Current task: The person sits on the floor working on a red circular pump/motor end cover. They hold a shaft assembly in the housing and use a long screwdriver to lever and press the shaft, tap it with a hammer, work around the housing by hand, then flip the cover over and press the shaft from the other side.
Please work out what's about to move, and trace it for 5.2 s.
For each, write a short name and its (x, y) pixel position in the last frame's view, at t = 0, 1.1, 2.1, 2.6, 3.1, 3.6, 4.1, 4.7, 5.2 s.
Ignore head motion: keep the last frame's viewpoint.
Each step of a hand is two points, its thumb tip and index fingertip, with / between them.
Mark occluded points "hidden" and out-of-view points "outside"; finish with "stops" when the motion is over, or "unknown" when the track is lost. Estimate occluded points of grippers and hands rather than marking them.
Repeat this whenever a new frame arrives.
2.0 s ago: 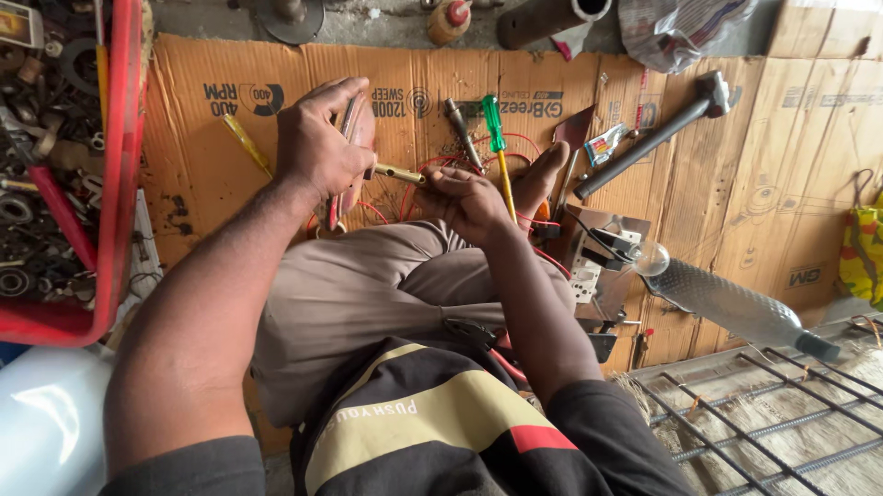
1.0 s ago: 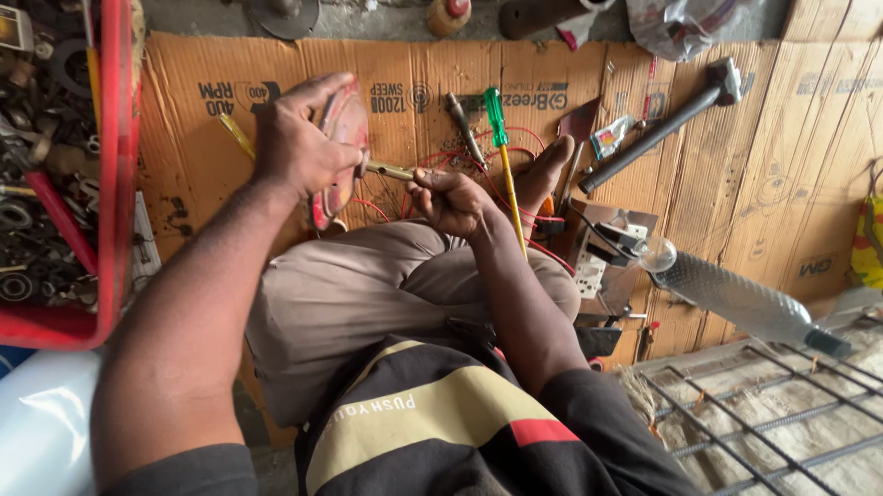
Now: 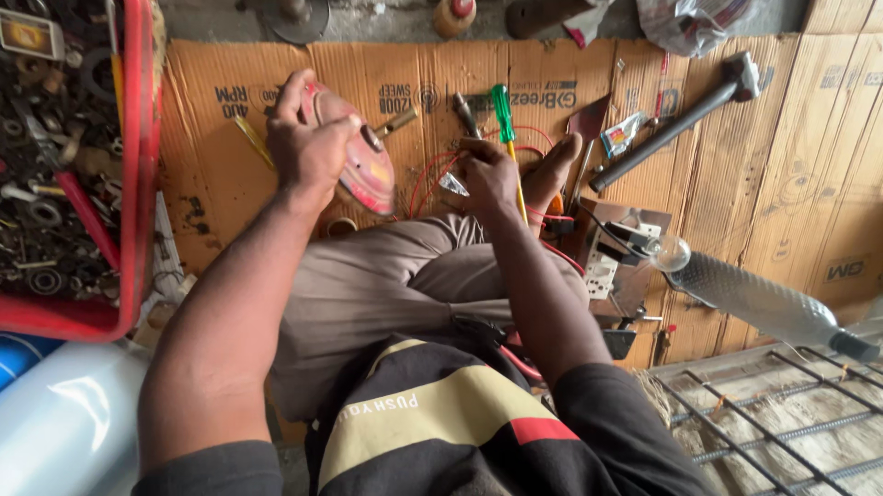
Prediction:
red round motor housing with shaft: (350, 154) (335, 130) (348, 173) (344, 165) (344, 165) (343, 166) (340, 163) (346, 162) (347, 159)
short yellow-handled screwdriver: (252, 139) (311, 234) (489, 152) (451, 127) (439, 124) (440, 123) (412, 144) (451, 127) (451, 124)
left hand: (359, 113)/(310, 56) (266, 38)/(275, 55) (340, 166)/(288, 134) (321, 129)/(259, 118) (322, 128)/(255, 115) (321, 128)/(265, 115) (334, 136)/(266, 99) (331, 127)/(278, 108) (332, 128)/(275, 108)
right hand: (447, 133)/(445, 121) (357, 254)/(344, 244) (465, 151)/(473, 133) (421, 119)/(434, 107) (406, 114)/(423, 101) (409, 112)/(421, 98) (388, 128)/(396, 115) (432, 110)/(439, 101) (425, 116)/(433, 101)

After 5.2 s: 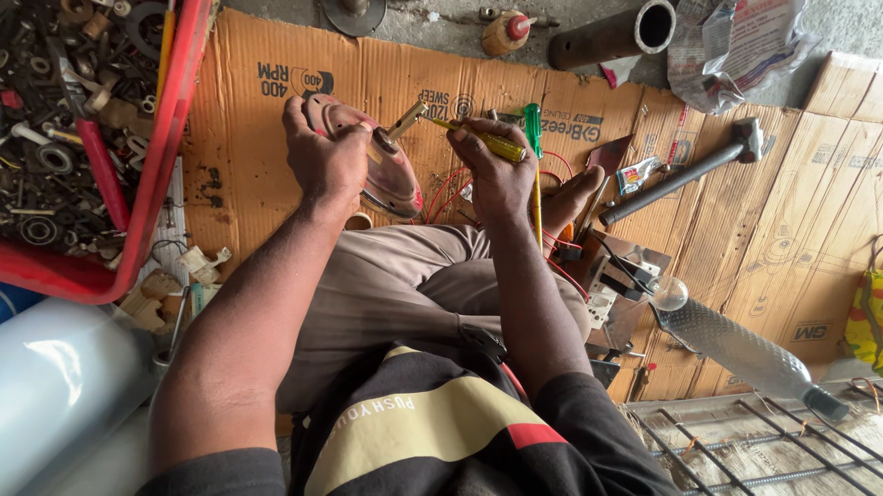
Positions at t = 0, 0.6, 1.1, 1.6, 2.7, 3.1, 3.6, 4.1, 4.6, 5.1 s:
red round motor housing with shaft: (373, 158) (376, 159) (373, 159) (370, 164) (391, 166) (399, 173) (400, 176) (400, 171) (422, 111) (400, 19)
short yellow-handled screwdriver: (488, 141) (486, 127) (481, 127) (456, 119) (421, 159) stops
flanged metal stand with hexagonal hole: (355, 12) (355, 12) (355, 12) (355, 12) (355, 12) (355, 12) outside outside outside outside
left hand: (364, 126)/(311, 96) (370, 117)/(318, 82) (366, 115)/(307, 72) (365, 124)/(298, 83) (379, 121)/(340, 108) (387, 152)/(347, 127) (381, 151)/(348, 129) (376, 131)/(345, 117) (394, 75)/(368, 59) outside
right hand: (462, 129)/(470, 116) (449, 108)/(456, 105) (442, 109)/(451, 102) (419, 99)/(426, 92) (450, 16)/(439, 18) outside (340, 27)/outside outside (440, 130)/(470, 90) outside

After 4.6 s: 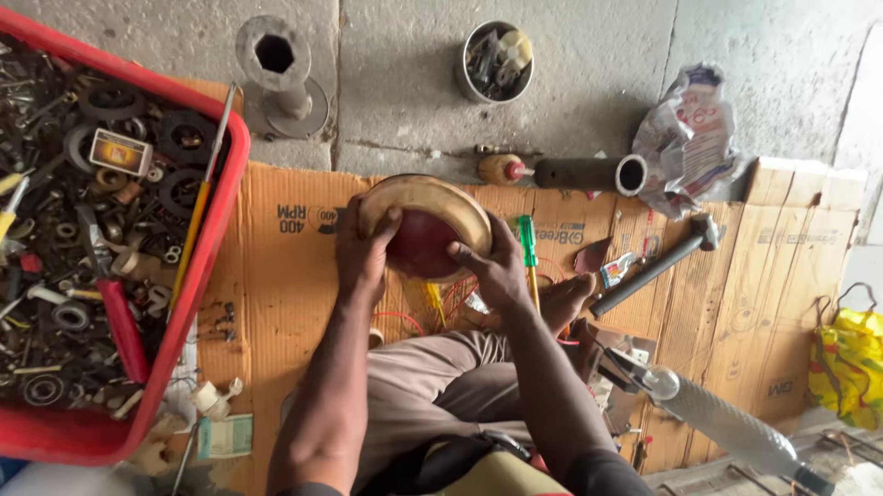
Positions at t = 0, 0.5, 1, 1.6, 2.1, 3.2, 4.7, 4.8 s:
red round motor housing with shaft: (424, 227) (406, 158) (411, 155) (402, 152) (404, 145) (403, 143) (423, 127) (465, 118)
left hand: (400, 203)/(371, 182) (373, 148)/(336, 108) (376, 147)/(342, 106) (365, 141)/(329, 105) (369, 127)/(335, 93) (368, 141)/(331, 109) (394, 123)/(359, 78) (387, 124)/(354, 85)
right hand: (442, 244)/(464, 203) (452, 131)/(466, 98) (450, 150)/(471, 119) (446, 132)/(464, 101) (448, 121)/(459, 95) (447, 125)/(469, 95) (477, 94)/(520, 56) (517, 113)/(559, 65)

